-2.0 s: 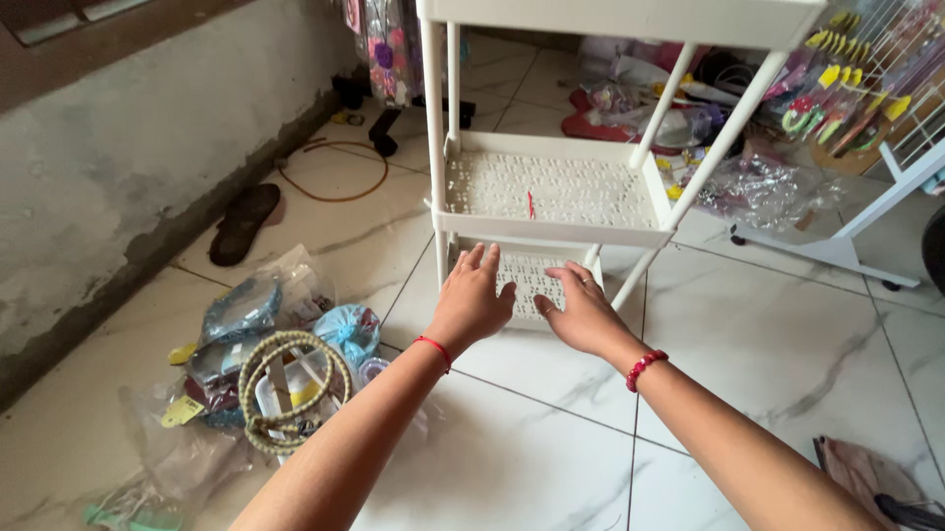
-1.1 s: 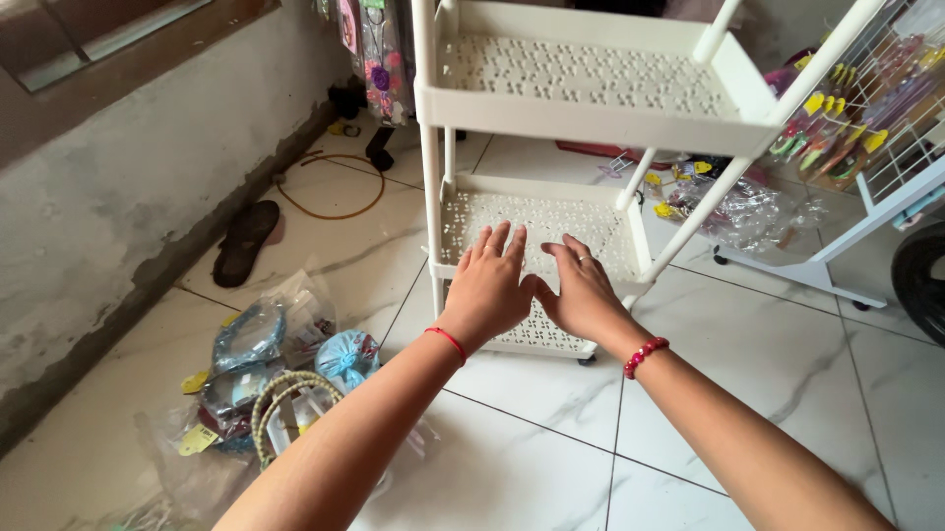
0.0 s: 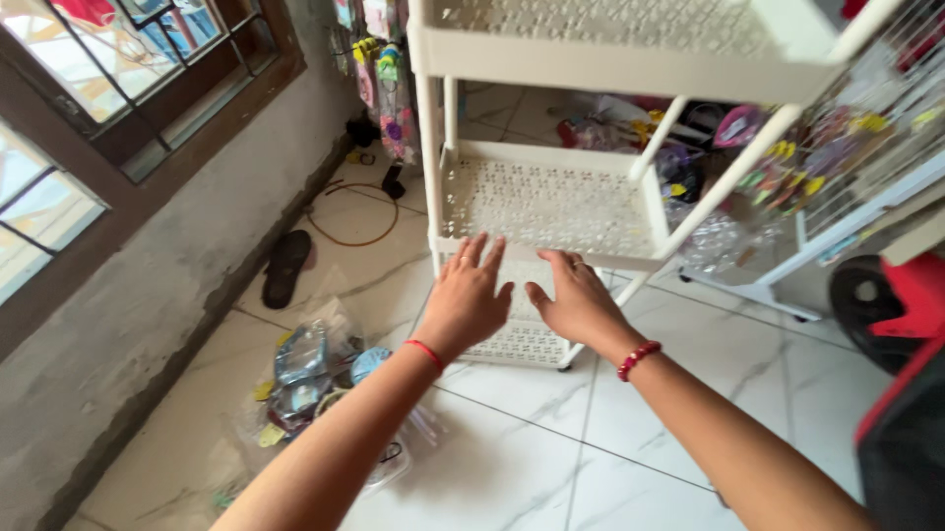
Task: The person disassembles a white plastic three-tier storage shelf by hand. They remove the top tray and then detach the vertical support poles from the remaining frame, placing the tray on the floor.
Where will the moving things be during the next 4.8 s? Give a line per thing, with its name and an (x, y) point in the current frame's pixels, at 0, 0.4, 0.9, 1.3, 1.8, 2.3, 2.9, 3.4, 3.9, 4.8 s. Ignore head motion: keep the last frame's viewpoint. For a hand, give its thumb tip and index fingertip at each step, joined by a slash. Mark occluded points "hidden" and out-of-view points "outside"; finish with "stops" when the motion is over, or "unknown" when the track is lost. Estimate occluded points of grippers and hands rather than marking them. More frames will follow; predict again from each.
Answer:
white plastic tiered storage cart: (549, 199) (549, 199) (549, 199) (549, 199) (549, 199) (549, 199) (549, 199) (549, 199) (549, 199) outside
left hand: (510, 286)/(499, 238) (514, 261)/(502, 204) (525, 209)/(508, 142) (536, 113)/(510, 31) outside outside outside outside outside outside
right hand: (530, 288)/(544, 250) (542, 253)/(566, 206) (573, 189)/(597, 136) (614, 87)/(640, 32) outside outside outside outside unknown

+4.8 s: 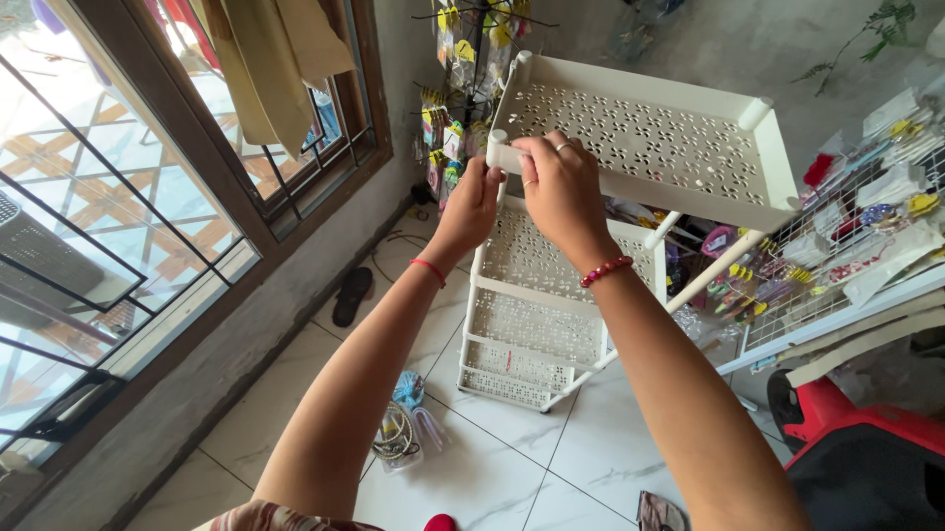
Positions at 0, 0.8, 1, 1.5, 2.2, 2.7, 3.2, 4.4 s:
white plastic tiered storage cart: (539, 254) (548, 272) (546, 273) (542, 273) (547, 273) (557, 271) stops
left hand: (498, 172)/(496, 168) (511, 195)/(513, 182) (509, 196)/(510, 178) (509, 195)/(511, 186) (509, 193)/(510, 191) (513, 194)/(514, 180) (514, 194)/(511, 186) (516, 187)/(512, 195)
right hand: (522, 159)/(519, 146) (518, 176)/(531, 173) (513, 181)/(530, 178) (511, 185)/(528, 177) (512, 185)/(527, 178) (518, 185)/(533, 179) (516, 187)/(531, 178) (519, 178)/(536, 168)

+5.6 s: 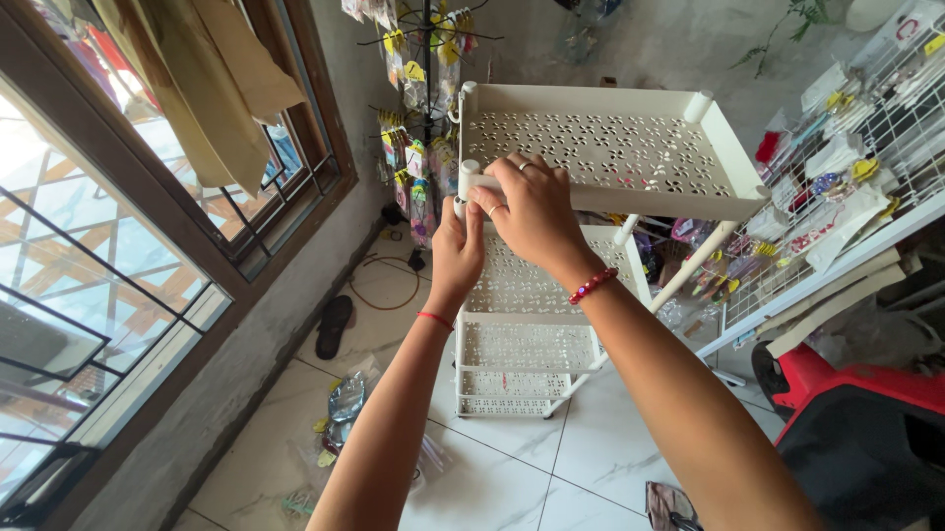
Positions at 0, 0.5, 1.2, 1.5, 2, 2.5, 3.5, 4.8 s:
left hand: (475, 205)/(472, 211) (475, 203)/(466, 215) (475, 219)/(467, 224) (458, 238)/(468, 222) (449, 262)/(452, 259) (452, 299)/(449, 293) (462, 301)/(454, 305) (480, 327)/(472, 337)
right hand: (478, 192)/(492, 182) (483, 193)/(491, 179) (492, 207)/(493, 172) (501, 242)/(504, 197) (511, 312)/(515, 288) (510, 319)/(517, 306) (521, 321)/(525, 318) (514, 354)/(526, 324)

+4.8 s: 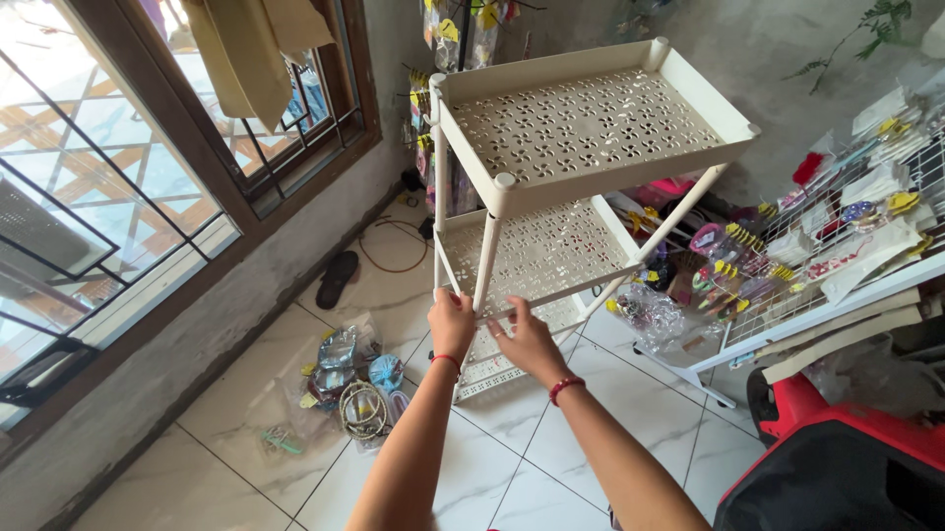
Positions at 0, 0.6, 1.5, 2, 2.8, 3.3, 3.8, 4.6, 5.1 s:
white plastic tiered storage cart: (539, 254) (538, 255) (531, 258) (528, 251) (523, 263) (519, 267) (523, 274) (525, 283) (517, 289)
left hand: (465, 294)/(455, 302) (471, 304)/(454, 304) (474, 310)/(456, 311) (448, 263)/(412, 239) (456, 257)/(451, 240) (454, 276)/(448, 263) (462, 293)/(456, 279) (478, 313)/(468, 299) (485, 269)/(468, 239)
right hand: (490, 324)/(509, 299) (497, 337)/(504, 316) (483, 343)/(500, 322) (484, 318)/(510, 326) (510, 327)/(536, 306) (534, 333)/(554, 319) (552, 330)/(566, 328) (571, 324)/(589, 326) (554, 321)/(576, 321)

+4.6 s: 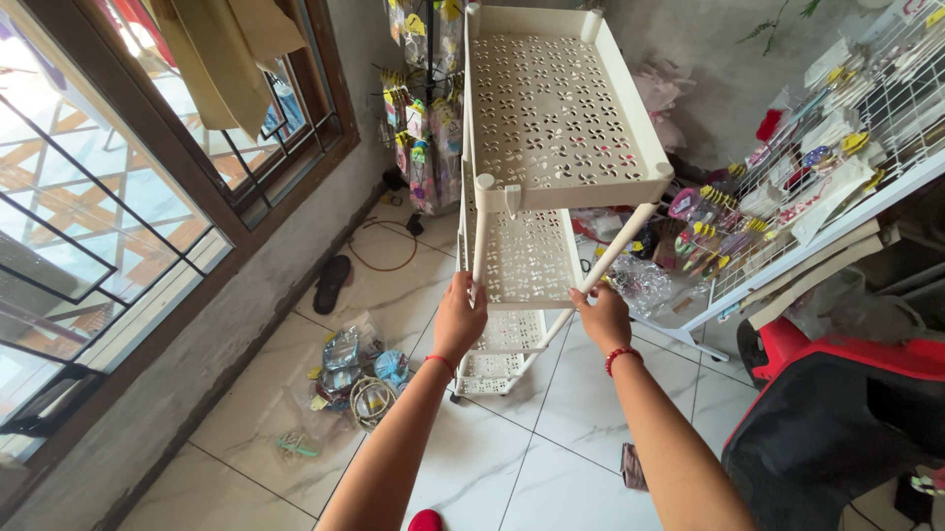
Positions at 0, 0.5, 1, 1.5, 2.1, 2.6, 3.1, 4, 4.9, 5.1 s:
left hand: (484, 290)/(472, 278) (491, 241)/(471, 217) (493, 212)/(486, 199) (488, 214)/(490, 189) (491, 212)/(490, 184) (497, 210)/(494, 203) (495, 208)/(496, 203) (493, 207)/(496, 200) (483, 233)/(479, 213) (474, 226)/(476, 211)
right hand: (571, 290)/(588, 291) (557, 287)/(576, 284) (504, 240)/(516, 226) (467, 206)/(489, 165) (470, 196)/(493, 172) (472, 198)/(499, 177) (470, 197)/(497, 178) (469, 196)/(497, 179) (487, 221)/(500, 182) (498, 241)/(510, 216)

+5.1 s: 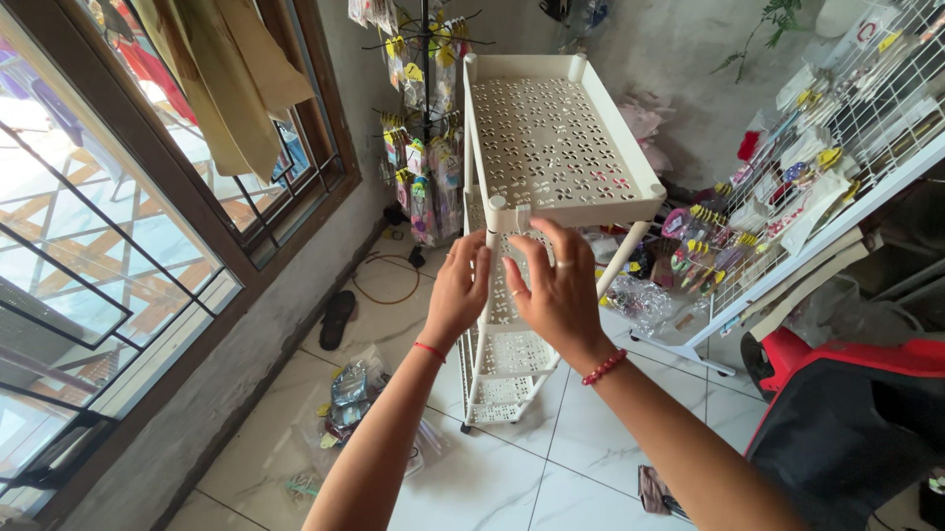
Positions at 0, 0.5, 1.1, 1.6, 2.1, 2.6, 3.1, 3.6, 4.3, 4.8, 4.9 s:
white plastic tiered storage cart: (524, 273) (524, 273) (529, 271) (530, 269) (527, 268) (527, 260) (521, 259) (519, 254) (521, 242) stops
left hand: (486, 250)/(486, 236) (471, 290)/(481, 278) (468, 322)/(489, 302) (480, 326)/(487, 310) (493, 331)/(499, 318) (508, 332)/(520, 322) (523, 333)/(528, 324) (543, 324)/(545, 317) (562, 315)/(561, 308) (506, 294)/(493, 268) (485, 285)/(473, 257)
right hand: (510, 261)/(520, 237) (492, 321)/(508, 298) (489, 342)/(500, 328) (495, 343)/(507, 329) (502, 345)/(524, 334) (519, 341)/(548, 335) (536, 339)/(564, 324) (556, 331)/(583, 315) (575, 313)/(585, 300) stops

